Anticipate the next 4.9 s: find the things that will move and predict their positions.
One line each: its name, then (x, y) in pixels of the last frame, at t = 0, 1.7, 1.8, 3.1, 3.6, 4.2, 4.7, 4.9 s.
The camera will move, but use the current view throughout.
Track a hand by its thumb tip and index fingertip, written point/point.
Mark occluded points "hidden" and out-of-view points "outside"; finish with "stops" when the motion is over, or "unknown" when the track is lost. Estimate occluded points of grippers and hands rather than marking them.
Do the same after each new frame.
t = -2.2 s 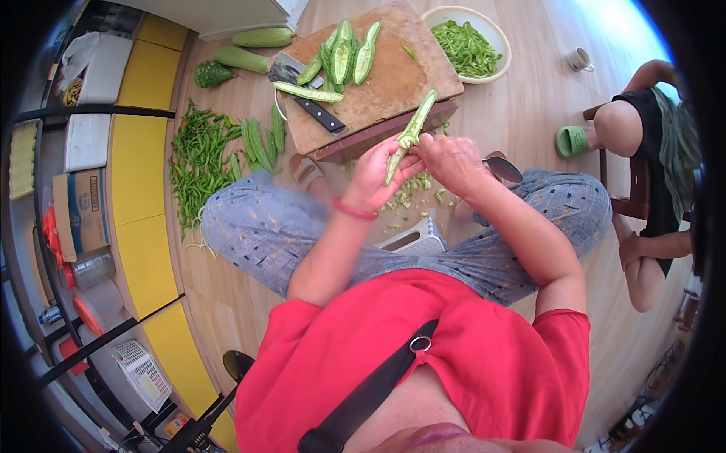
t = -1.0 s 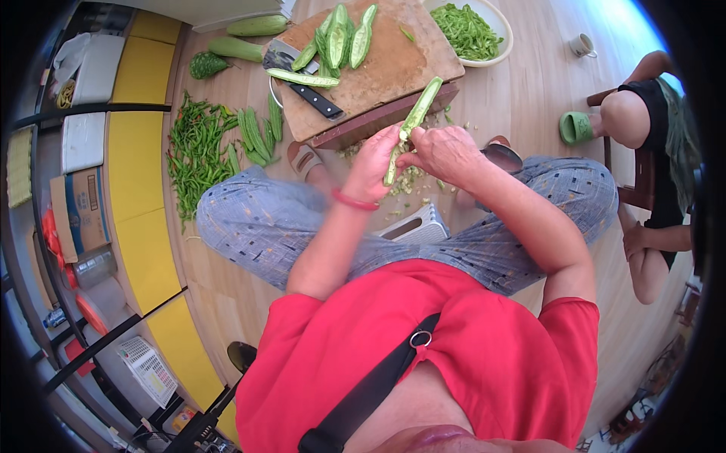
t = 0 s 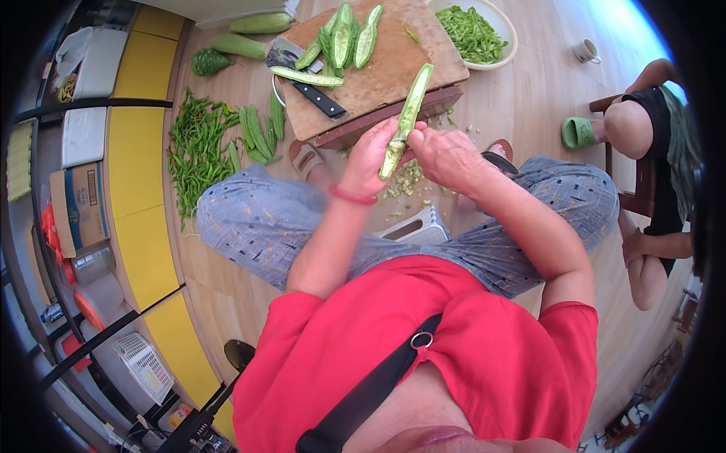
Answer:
halved bitter gourd: (405, 121) (389, 117) (391, 116) (394, 120) (396, 128) (372, 113) (364, 111) (379, 119)
metal spoon: (454, 153) (437, 168) (438, 168) (443, 170) (445, 168) (447, 164) (438, 190) (450, 145)
left hand: (394, 121)/(415, 121) (382, 115)/(403, 125) (381, 114)/(403, 124) (382, 114)/(405, 125) (387, 119)/(406, 125) (367, 109)/(387, 116) (357, 109)/(376, 109) (375, 120)/(387, 112)
right hand: (421, 149)/(425, 148) (413, 161)/(415, 159) (412, 164)/(414, 162) (418, 171)/(417, 164) (392, 190)/(413, 172) (412, 167)/(419, 161) (411, 197)/(414, 192) (423, 139)/(426, 136)

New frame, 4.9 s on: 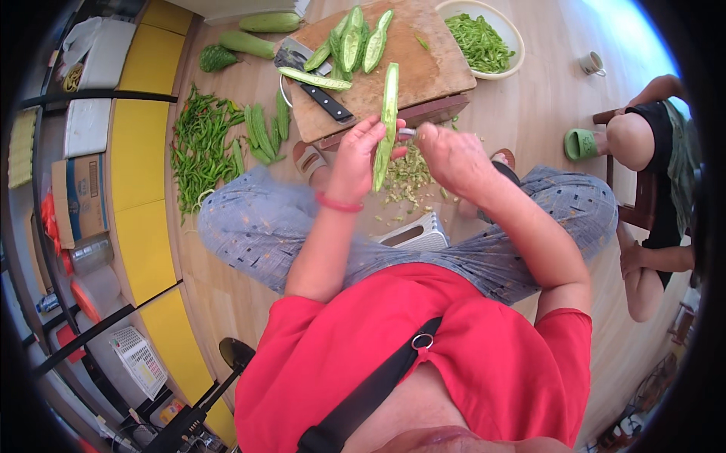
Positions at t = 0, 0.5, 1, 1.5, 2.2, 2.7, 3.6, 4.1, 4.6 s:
halved bitter gourd: (388, 125) (405, 138) (405, 137) (405, 125) (401, 83) (391, 64) stops
halved bitter gourd: (315, 79) (315, 79) (315, 79) (315, 79) (315, 79) (312, 76) (442, 114) (428, 142) (447, 125)
metal spoon: (456, 153) (462, 136) (457, 148) (457, 139) (471, 188) (474, 184) (466, 138) (452, 166) (458, 150)
left hand: (382, 125)/(395, 117) (400, 142)/(408, 121) (401, 143)/(407, 122) (399, 130)/(407, 112) (400, 74)/(398, 68) (345, 80)/(315, 76) (430, 163)/(424, 128) (394, 146)/(415, 148) (401, 127)/(430, 133)
right hand: (430, 146)/(432, 142) (436, 127)/(441, 123) (432, 139)/(438, 137) (426, 131)/(432, 133) (442, 184)/(444, 184) (445, 180)/(447, 180) (437, 100)/(444, 115) (426, 125)/(423, 129) (430, 109)/(429, 121)

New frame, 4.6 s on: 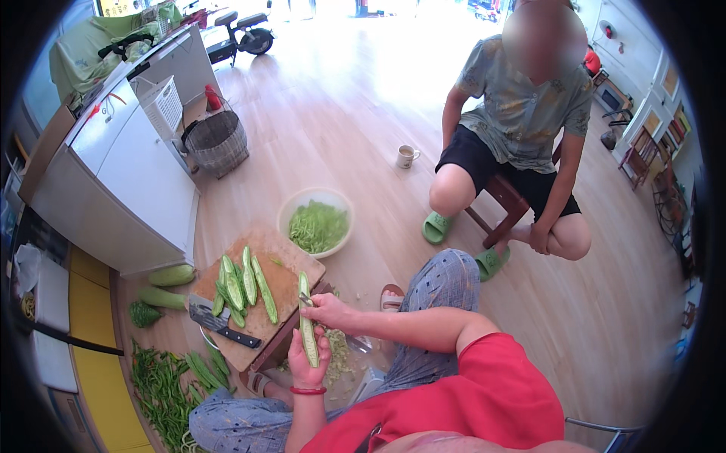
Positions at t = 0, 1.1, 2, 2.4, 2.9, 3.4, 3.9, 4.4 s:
halved bitter gourd: (306, 320) (276, 329) (287, 334) (292, 337) (292, 336) (302, 329) (299, 332) (301, 323)
metal spoon: (337, 323) (339, 306) (338, 341) (341, 340) (345, 341) (342, 340) (339, 340) (338, 333)
left hand: (293, 332)/(312, 325) (288, 332)/(295, 316) (293, 337)/(304, 325) (297, 336)/(311, 328) (299, 336)/(312, 330) (300, 342)/(311, 336) (285, 339)/(302, 330) (288, 337)/(299, 322)
right hand: (302, 310)/(307, 317) (314, 312)/(319, 308) (323, 346)/(323, 343) (323, 346)/(324, 345) (314, 364)/(325, 348) (323, 363)/(324, 363) (307, 365)/(318, 349) (305, 360)/(318, 343)

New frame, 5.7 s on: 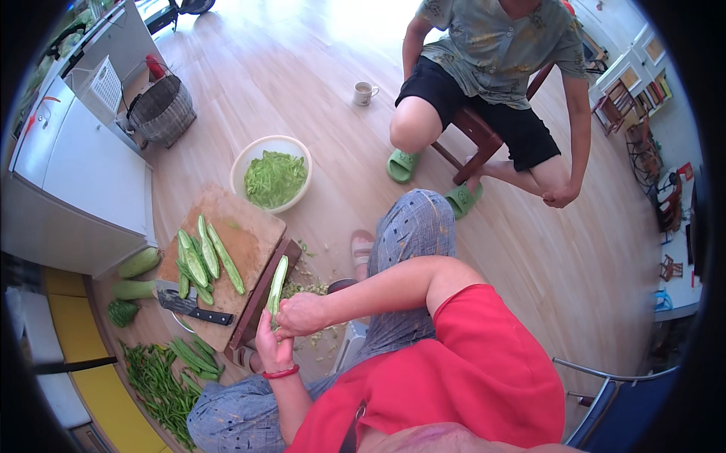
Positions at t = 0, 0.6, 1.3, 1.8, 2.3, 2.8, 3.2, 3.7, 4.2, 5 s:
halved bitter gourd: (276, 297) (258, 286) (261, 292) (265, 291) (256, 301) (238, 316) (267, 309) (266, 306) (267, 306) (161, 425)
metal spoon: (315, 306) (308, 308) (297, 309) (301, 309) (304, 313) (296, 301) (276, 307) (274, 285) (271, 319) (227, 355)
left hand: (264, 310)/(275, 302) (252, 302)/(264, 289) (252, 305)/(265, 289) (257, 302)/(275, 292) (251, 306)/(257, 292) (253, 323)/(243, 307) (282, 317)/(278, 302) (284, 309)/(281, 308) (274, 312)/(269, 312) (150, 424)/(151, 413)
right hand: (282, 339)/(295, 321) (288, 341)/(293, 322) (285, 320)/(287, 314) (294, 322)/(293, 319) (292, 322)/(293, 319) (278, 303)/(280, 297) (263, 286)/(265, 290) (271, 240)/(277, 246) (273, 286)/(283, 290) (234, 354)/(238, 357)

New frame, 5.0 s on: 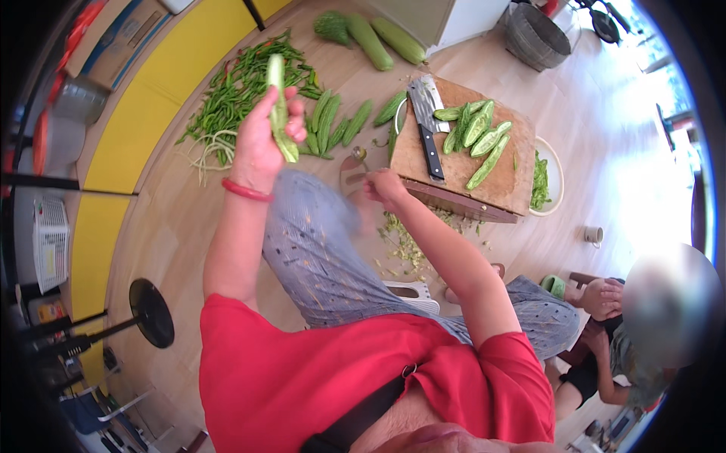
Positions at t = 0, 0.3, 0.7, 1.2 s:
halved bitter gourd: (278, 110) (263, 101) (266, 106) (304, 97)
metal spoon: (366, 170) (352, 138) (357, 119) hidden
cleaver with black handle: (425, 129) (425, 129) (423, 126) (417, 112)
left hand: (273, 91)/(293, 93) (261, 89)/(280, 88) (253, 90)/(282, 90) (298, 78)/(319, 81)
right hand: (366, 176)/(364, 181) (351, 150)/(347, 157) (400, 141)/(401, 132) (410, 136)/(411, 141)

